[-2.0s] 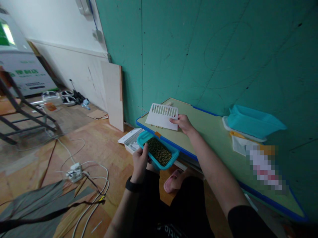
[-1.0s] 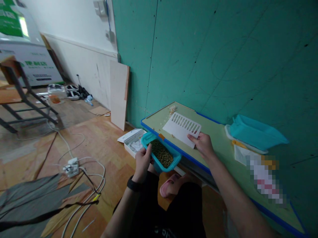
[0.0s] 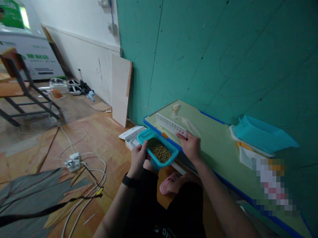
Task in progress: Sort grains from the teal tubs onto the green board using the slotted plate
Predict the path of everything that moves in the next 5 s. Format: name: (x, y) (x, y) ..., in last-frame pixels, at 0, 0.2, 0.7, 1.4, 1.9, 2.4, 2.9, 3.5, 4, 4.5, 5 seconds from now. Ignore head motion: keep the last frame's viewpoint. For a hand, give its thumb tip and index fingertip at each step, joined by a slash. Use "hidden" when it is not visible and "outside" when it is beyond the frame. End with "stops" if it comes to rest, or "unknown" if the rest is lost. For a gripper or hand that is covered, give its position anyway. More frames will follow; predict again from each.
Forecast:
white slotted plate: (171, 126) (172, 130) (176, 134) (161, 119) (167, 116) (175, 114) (187, 115) (203, 115) (188, 138) (203, 125) (187, 118)
left hand: (149, 140)/(147, 150) (149, 140)/(148, 150) (149, 140)/(147, 151) (151, 144)/(150, 155) (151, 144)/(151, 156) (151, 145)/(150, 155) (152, 145)/(151, 156) stops
right hand: (178, 134)/(177, 134) (178, 137)/(177, 136) (182, 142)/(180, 140) (163, 127)/(162, 127) (164, 121)/(163, 123) (176, 122)/(174, 123) (190, 126)/(189, 125) (205, 124)/(204, 123) (202, 150)/(196, 145) (207, 135)/(206, 138) (186, 124)/(186, 123)

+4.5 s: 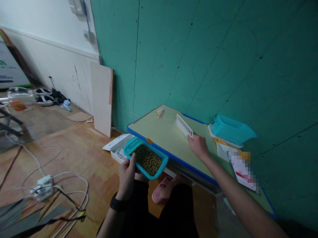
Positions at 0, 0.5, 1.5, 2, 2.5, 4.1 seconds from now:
white slotted plate: (184, 126) (170, 121) (180, 118) (184, 117) (190, 118) (185, 123)
right hand: (188, 136)/(188, 138) (169, 127)/(169, 126) unknown

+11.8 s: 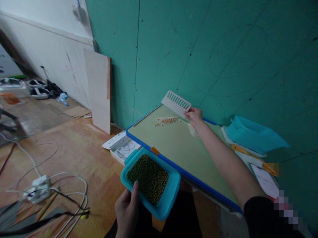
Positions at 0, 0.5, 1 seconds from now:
white slotted plate: (176, 104) (182, 109) (174, 114)
left hand: (138, 184)/(139, 195) (140, 185)/(139, 199) (134, 179)/(134, 193)
right hand: (182, 112)/(184, 110) (187, 118)/(184, 115) (182, 123)/(179, 120)

